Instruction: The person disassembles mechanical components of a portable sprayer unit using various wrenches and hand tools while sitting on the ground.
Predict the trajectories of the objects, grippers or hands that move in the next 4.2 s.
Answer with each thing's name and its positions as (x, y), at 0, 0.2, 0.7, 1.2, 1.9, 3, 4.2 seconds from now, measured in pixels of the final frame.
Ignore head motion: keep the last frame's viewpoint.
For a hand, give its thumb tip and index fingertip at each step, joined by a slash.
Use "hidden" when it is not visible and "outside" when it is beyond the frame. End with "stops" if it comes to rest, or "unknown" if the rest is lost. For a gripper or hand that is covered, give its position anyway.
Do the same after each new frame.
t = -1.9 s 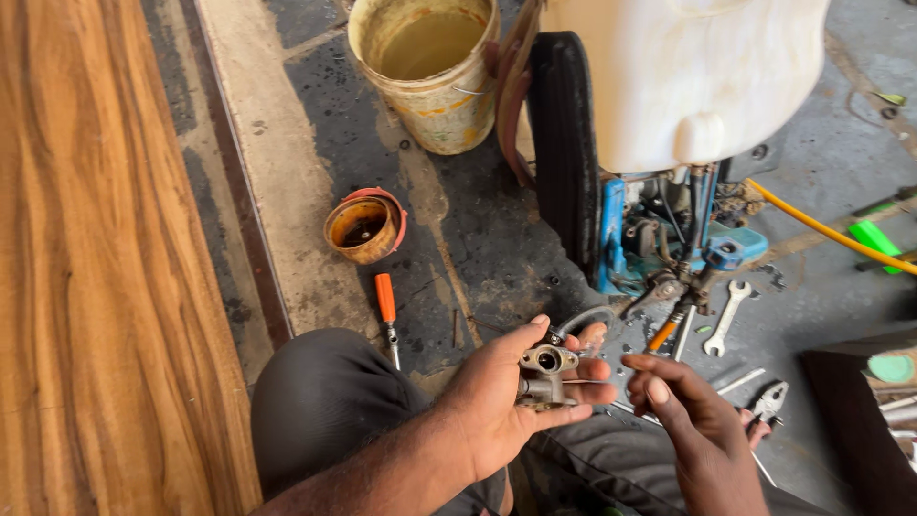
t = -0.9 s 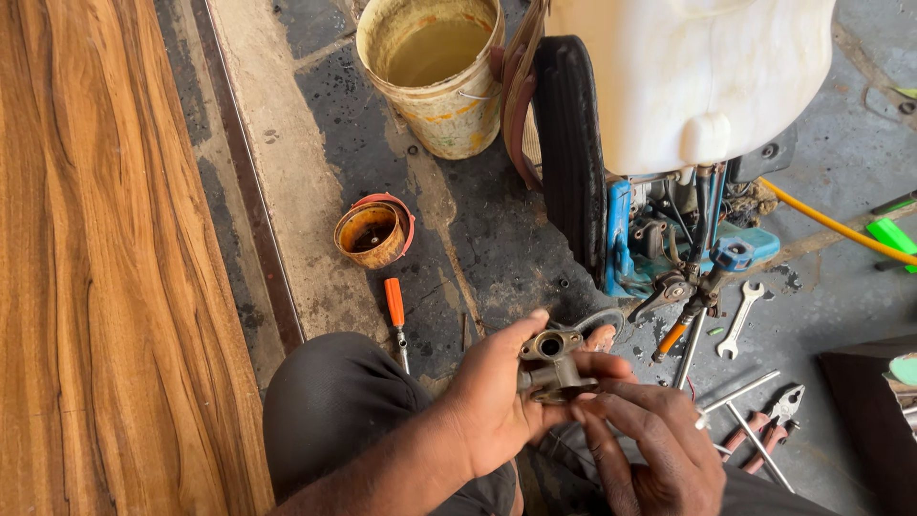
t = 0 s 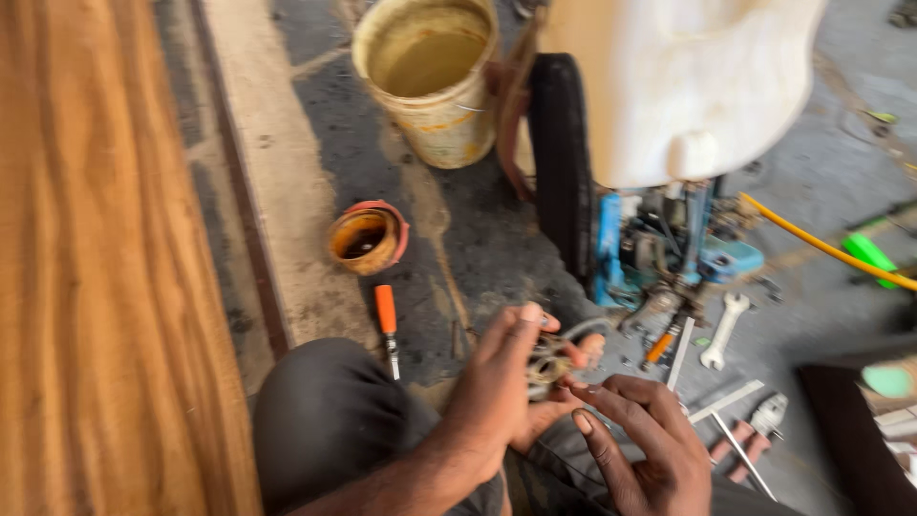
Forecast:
metal pump housing: (543, 367) (519, 364) (489, 348) (372, 319) (424, 338) (440, 360) (419, 356)
small dark cylindrical valve: hidden hidden (487, 296) (363, 271) (425, 294) (438, 311) (413, 306)
left hand: (527, 311)/(557, 333) (511, 308)/(539, 324) (464, 285)/(502, 305) (338, 260)/(371, 279) (404, 283)/(434, 302) (421, 304)/(449, 321) (389, 294)/(425, 308)
right hand: (581, 421)/(585, 390) (614, 466)/(617, 421) (676, 414)/(686, 405) (491, 360)/(490, 347) (522, 332)/(505, 338) (528, 389)/(550, 304) (479, 399)/(481, 375)

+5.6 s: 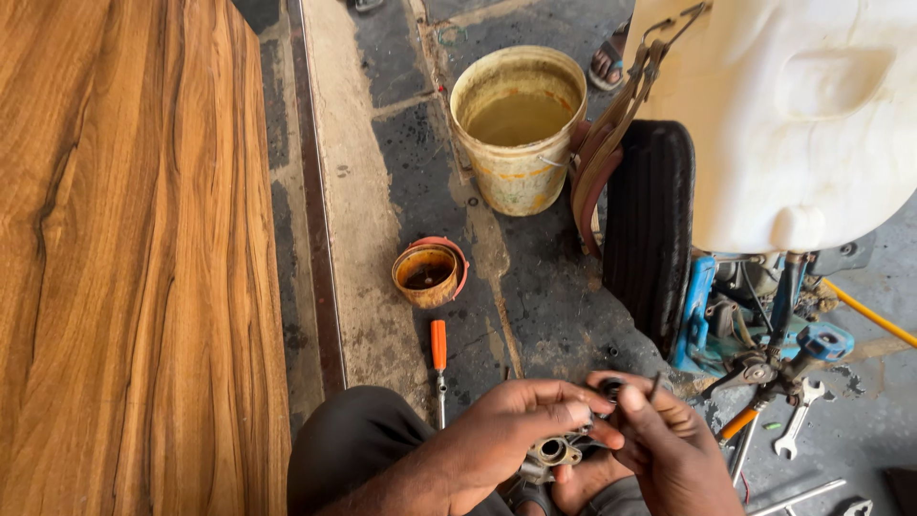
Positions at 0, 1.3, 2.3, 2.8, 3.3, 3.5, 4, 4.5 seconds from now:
metal pump housing: (552, 453) (536, 458) (520, 434) (515, 418) hidden hidden hidden hidden
small dark cylindrical valve: hidden (579, 421) (555, 393) (536, 375) (576, 402) (592, 428) (604, 433) (619, 451)
left hand: (574, 399)/(596, 417) (568, 395)/(600, 392) (546, 368)/(568, 389) (525, 350)/(534, 372) (577, 422)/(568, 398) (581, 445)/(586, 401) (594, 439)/(586, 403) (606, 474)/(599, 418)
right hand: (630, 393)/(599, 381) (637, 406)/(610, 394) (615, 398)/(585, 386) (686, 488)/(700, 485) (642, 459)/(626, 436) (608, 442)/(595, 408) (614, 458)/(610, 422) (612, 478)/(618, 431)

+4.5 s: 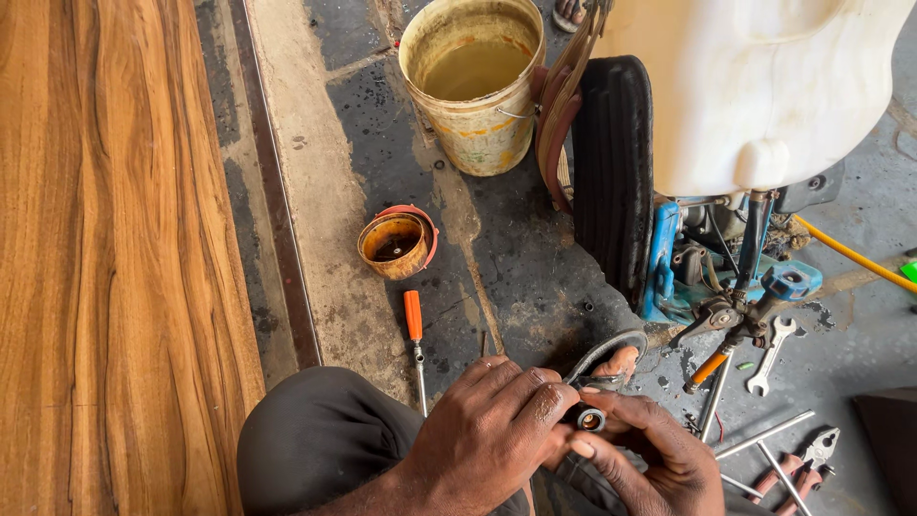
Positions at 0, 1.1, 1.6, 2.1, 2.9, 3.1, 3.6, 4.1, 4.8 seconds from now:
metal pump housing: hidden (384, 310) (300, 183) (337, 142) (409, 220) (486, 262) (535, 336) (569, 367) (586, 381)
left hand: (575, 444)/(565, 388) (363, 257)/(397, 261) (285, 158)/(311, 157) (318, 109)/(336, 107) (390, 177)/(412, 178) (466, 238)/(480, 215) (524, 319)/(540, 303) (556, 350)/(567, 327) (582, 375)/(593, 361)
right hand: (584, 444)/(590, 396) (667, 474)/(659, 459) (587, 349)/(590, 354) (652, 400)/(661, 394) (667, 424)/(687, 433) (658, 443)/(675, 449) (608, 407)/(610, 401) (602, 427)/(594, 408) (605, 396)/(608, 387)

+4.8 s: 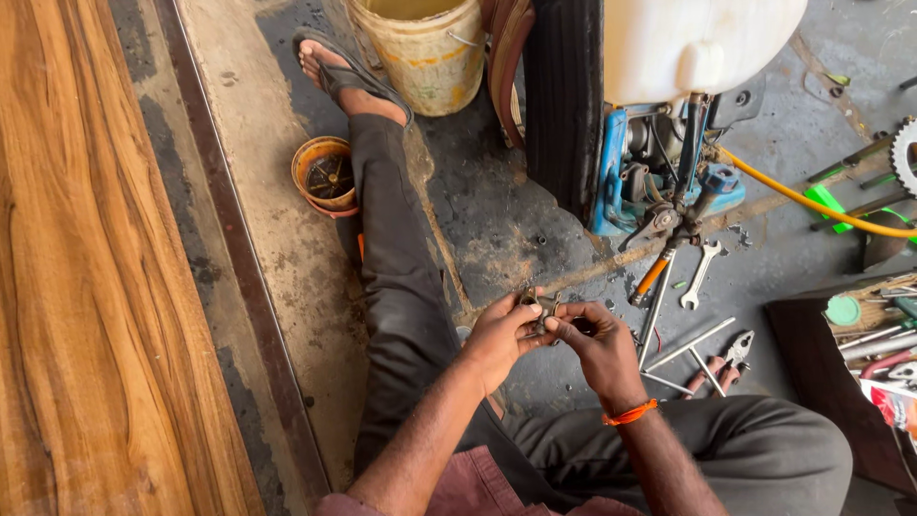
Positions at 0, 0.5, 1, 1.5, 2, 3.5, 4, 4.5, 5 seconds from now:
metal pump housing: (536, 312) (525, 315) (520, 315) (494, 328) (488, 321) (531, 354) (471, 339) (443, 335) (427, 323)
left hand: (531, 306)/(542, 294) (517, 307)/(528, 300) (514, 312)/(521, 297) (488, 306)/(494, 315) (478, 302)/(489, 312) (521, 336)/(528, 350) (465, 319)/(477, 333) (447, 329)/(447, 324) (424, 300)/(432, 306)
right hand: (554, 324)/(557, 316) (539, 319)/(543, 303) (532, 321)/(538, 319) (541, 362)/(545, 346) (667, 457)/(660, 428) (528, 380)/(535, 362) (654, 412)/(668, 377) (746, 421)/(838, 409) outside/(916, 310)

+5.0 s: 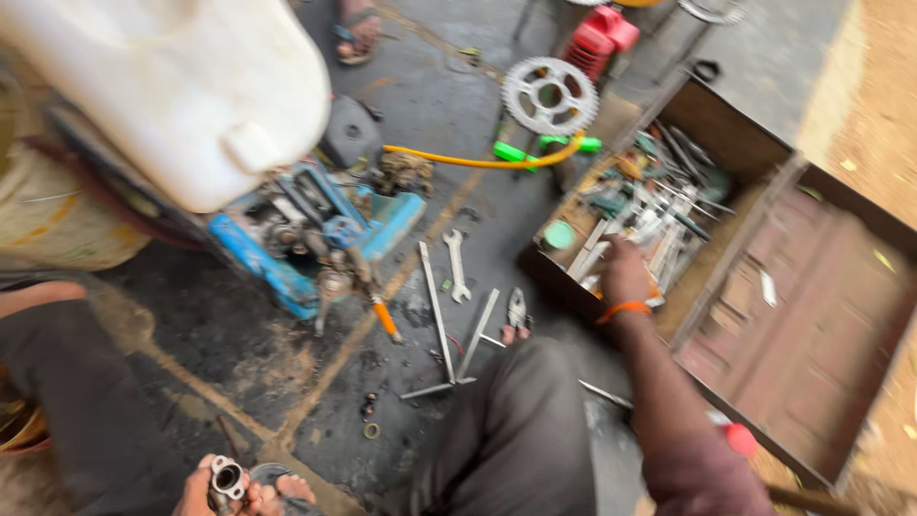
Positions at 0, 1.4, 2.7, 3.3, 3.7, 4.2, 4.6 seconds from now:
metal pump housing: (225, 482) (246, 472) (270, 511) (263, 515) outside outside outside
black ribbed seal ring: hidden hidden hidden hidden outside outside (304, 496)
left hand: (208, 461)/(222, 461) (218, 452)/(249, 465) (239, 483)/(257, 493) (224, 491)/(247, 488) (200, 507)/(227, 513) (217, 503)/(236, 511) outside/(231, 504)
right hand: (610, 247)/(600, 233) (502, 280)/(498, 274) outside outside outside outside (313, 510)/(292, 515)

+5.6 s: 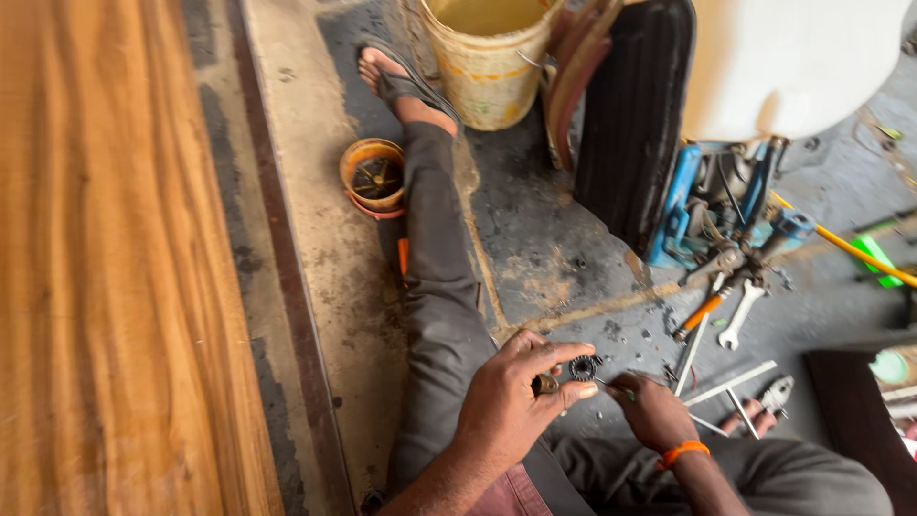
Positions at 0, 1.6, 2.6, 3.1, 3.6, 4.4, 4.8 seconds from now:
metal pump housing: (545, 384) (542, 372) (534, 357) (526, 359) (527, 366) (516, 378) (494, 370)
small green-handled screwdriver: (606, 386) hidden (629, 410) stops
left hand: (595, 395)/(589, 348) (559, 355)/(556, 353) (552, 344)/(547, 340) (544, 343)/(542, 341) (543, 341)/(538, 342) (532, 341)/(530, 338) (515, 330)/(507, 328)
right hand: (612, 392)/(608, 383) outside (617, 278)/(599, 278) (614, 324)/(615, 320) (697, 314)/(695, 319) (699, 321)/(697, 318) (710, 314)/(709, 306)

